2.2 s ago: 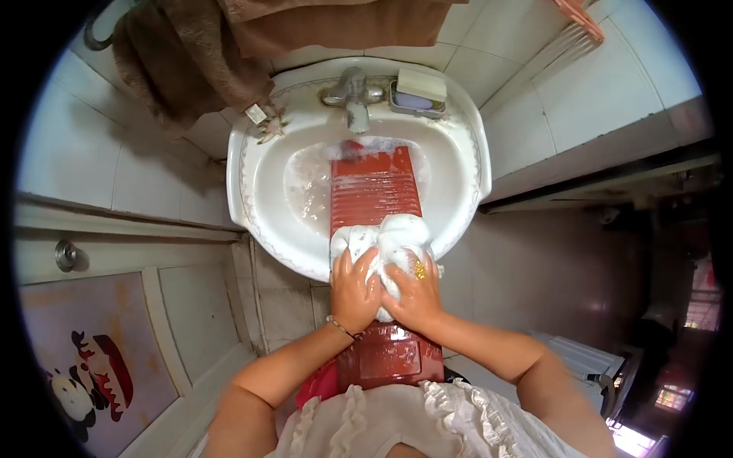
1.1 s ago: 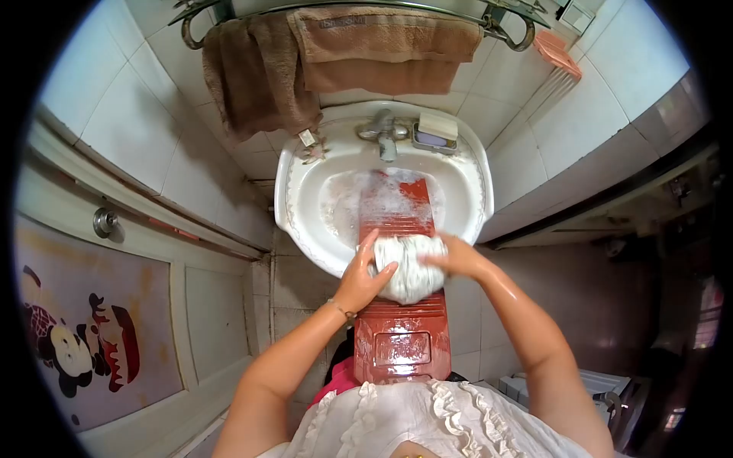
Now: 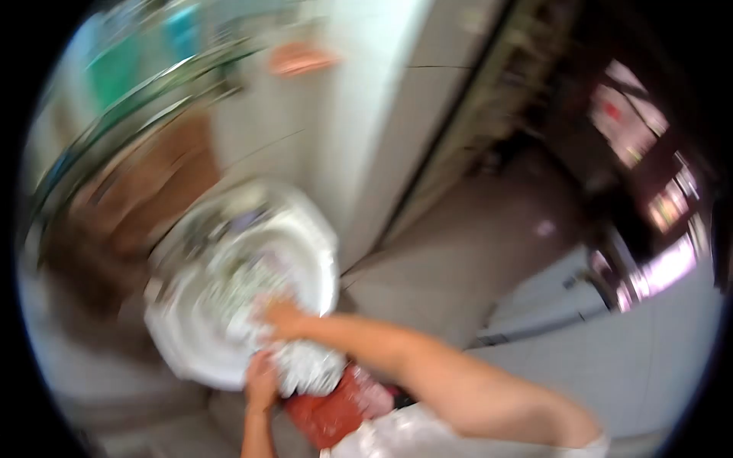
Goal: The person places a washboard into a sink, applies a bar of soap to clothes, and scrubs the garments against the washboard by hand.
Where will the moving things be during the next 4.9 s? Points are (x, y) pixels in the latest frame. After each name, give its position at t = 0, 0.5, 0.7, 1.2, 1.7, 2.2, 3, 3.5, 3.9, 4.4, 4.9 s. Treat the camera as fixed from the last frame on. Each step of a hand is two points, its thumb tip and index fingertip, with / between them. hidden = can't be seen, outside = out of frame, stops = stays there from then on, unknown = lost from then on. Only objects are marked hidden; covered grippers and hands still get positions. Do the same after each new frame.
white garment with green floral print: (281, 329) (268, 316) (269, 324) (271, 332) (270, 329) (276, 339) (292, 354) (279, 338) (283, 346) (277, 365) (277, 350)
left hand: (270, 366)/(268, 355) (218, 298)/(224, 293) (227, 297)/(232, 292) (218, 318)/(209, 316) (206, 332)/(211, 329) (242, 293)/(231, 289) (261, 329)/(254, 325) (238, 308)/(234, 309) (252, 323)/(247, 324) (265, 379)/(230, 372) (280, 367)/(266, 350)
right hand: (261, 339)/(253, 322) (253, 334)/(248, 313) (253, 330)/(251, 309) (256, 329)/(251, 305) (257, 322)/(252, 303) (258, 325)/(250, 318) (262, 316)/(267, 312) (251, 301)/(255, 295) (254, 312)/(261, 306) (286, 353)/(287, 324) (296, 376)/(287, 357)

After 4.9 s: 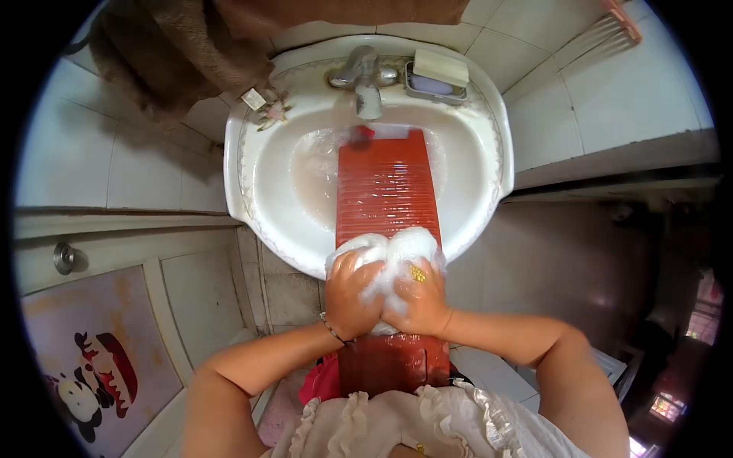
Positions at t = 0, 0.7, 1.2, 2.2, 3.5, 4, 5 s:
white garment with green floral print: (387, 263) (381, 240) (393, 320) (392, 241) (390, 218) (384, 238) (387, 273)
left hand: (377, 286)/(377, 258) (358, 217)/(358, 206) (361, 327)/(345, 294) (398, 324)/(406, 313) (382, 184)/(392, 193) (385, 184)/(382, 156) (387, 257)/(375, 240)
right hand: (385, 306)/(392, 277) (396, 189)/(400, 178) (433, 323)/(437, 299) (385, 228)/(395, 193) (374, 207)/(375, 174) (396, 199)/(388, 189) (391, 254)/(395, 238)

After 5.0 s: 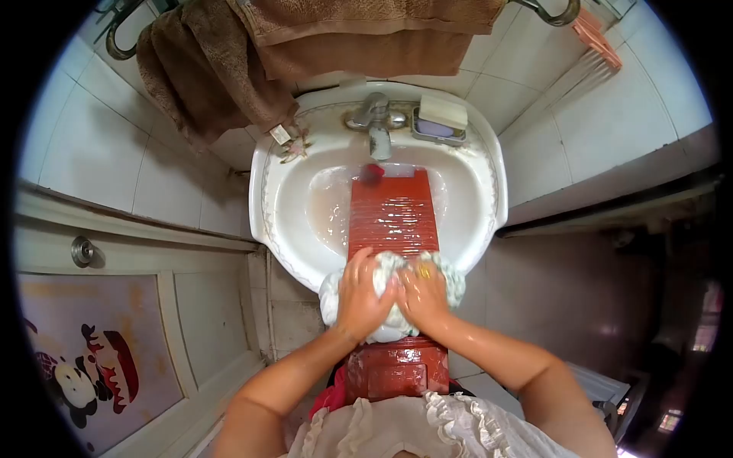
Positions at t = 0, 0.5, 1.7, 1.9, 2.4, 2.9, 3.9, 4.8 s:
white garment with green floral print: (392, 292) (389, 285) (386, 229) (395, 251) (400, 292) (406, 285) (402, 250) (399, 248)
left hand: (392, 278)/(382, 263) (393, 319)/(384, 295) (371, 201)/(369, 194) (376, 261)/(367, 237) (362, 318)/(360, 283) (354, 346)/(365, 330) (397, 219)/(406, 222) (382, 185)/(369, 185)
right hand: (395, 276)/(400, 263) (390, 259)/(421, 230) (389, 196)/(392, 196) (415, 202)/(424, 202) (446, 295)/(448, 279) (441, 346)/(429, 344) (384, 235)/(389, 205) (411, 205)/(417, 196)

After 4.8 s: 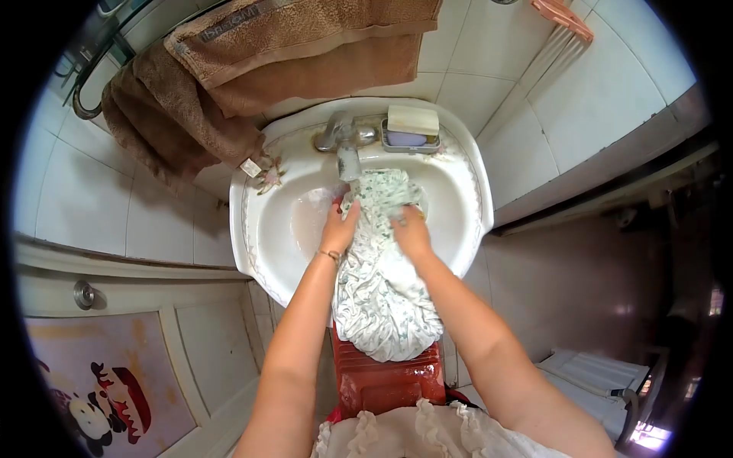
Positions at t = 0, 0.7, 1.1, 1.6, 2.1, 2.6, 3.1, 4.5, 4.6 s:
white garment with green floral print: (384, 266) (373, 333) (374, 299) (360, 285) (384, 323) (379, 280) (379, 275) (387, 284) (387, 278)
left hand: (358, 205)/(346, 206) (363, 305)/(354, 279) (365, 268)/(355, 249) (381, 299)/(391, 274) (393, 340)/(363, 310) (369, 263)/(373, 260) (351, 245)/(355, 243) (396, 344)/(387, 310) (366, 303)/(369, 288)
right hand: (391, 221)/(397, 210) (369, 324)/(375, 304) (370, 256)/(371, 247) (376, 208)/(388, 202) (392, 341)/(408, 310) (380, 277)/(380, 264) (385, 233)/(383, 228) (380, 259)/(395, 226) (359, 266)/(373, 231)

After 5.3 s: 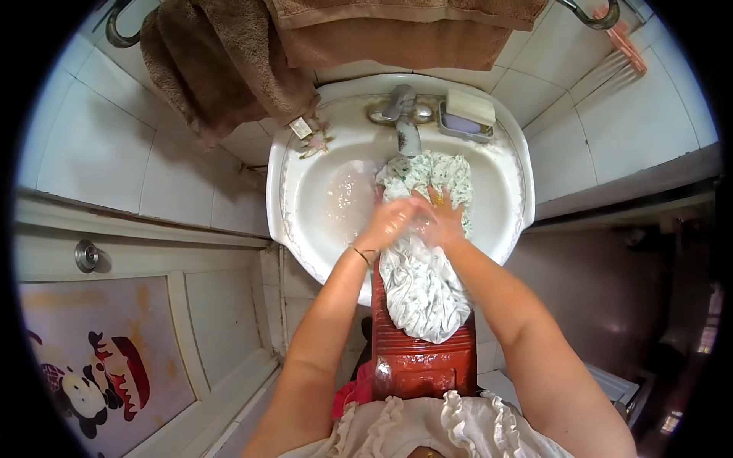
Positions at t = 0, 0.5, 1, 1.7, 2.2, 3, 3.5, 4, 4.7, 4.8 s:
white garment with green floral print: (423, 247) (426, 249) (426, 261) (425, 273) (420, 249) (432, 295) (419, 249) (441, 290) (437, 268) (430, 271)
left hand: (411, 207)/(420, 207) (422, 195)/(427, 206) (420, 202)/(420, 177) (423, 244)/(413, 226) (414, 213)/(402, 209) (433, 325)/(429, 295) (407, 219)/(408, 215) (417, 307)/(395, 272) (380, 355)/(404, 350) (363, 319)/(373, 303)
right hand: (406, 219)/(414, 191) (410, 213)/(426, 187) (426, 244)/(421, 232) (430, 212)/(440, 210) (424, 208)/(431, 205) (426, 340)/(438, 312) (422, 233)/(425, 229) (464, 257)/(474, 235) (488, 327)/(475, 323) (485, 315)/(474, 307)

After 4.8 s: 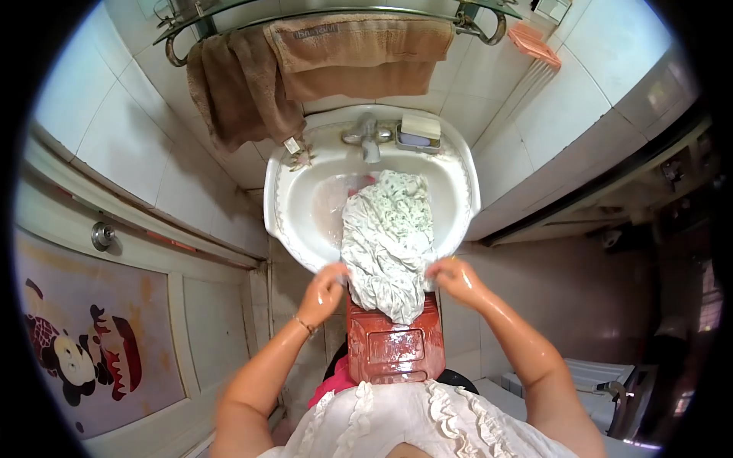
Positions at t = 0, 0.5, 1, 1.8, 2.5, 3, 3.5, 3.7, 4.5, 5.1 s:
white garment with green floral print: (388, 243) (389, 238) (384, 230) (383, 243) (385, 273) (382, 249) (383, 261) (384, 267) (379, 230) (378, 256)
left hand: (338, 284)/(346, 271) (320, 202)/(318, 200) (373, 193)/(380, 200) (384, 190)/(371, 181) (383, 266)/(376, 241) (375, 226)/(370, 210) (365, 282)/(366, 258) (382, 278)/(356, 252) (364, 218)/(369, 208) (382, 265)/(370, 230)
right hand: (439, 279)/(430, 274) (376, 225)/(389, 212) (373, 219)/(380, 200) (380, 227)/(371, 218) (388, 251)/(392, 245) (383, 214)/(387, 214) (394, 239)/(419, 220) (389, 280)/(413, 256) (382, 210)/(383, 213) (380, 258)/(386, 242)

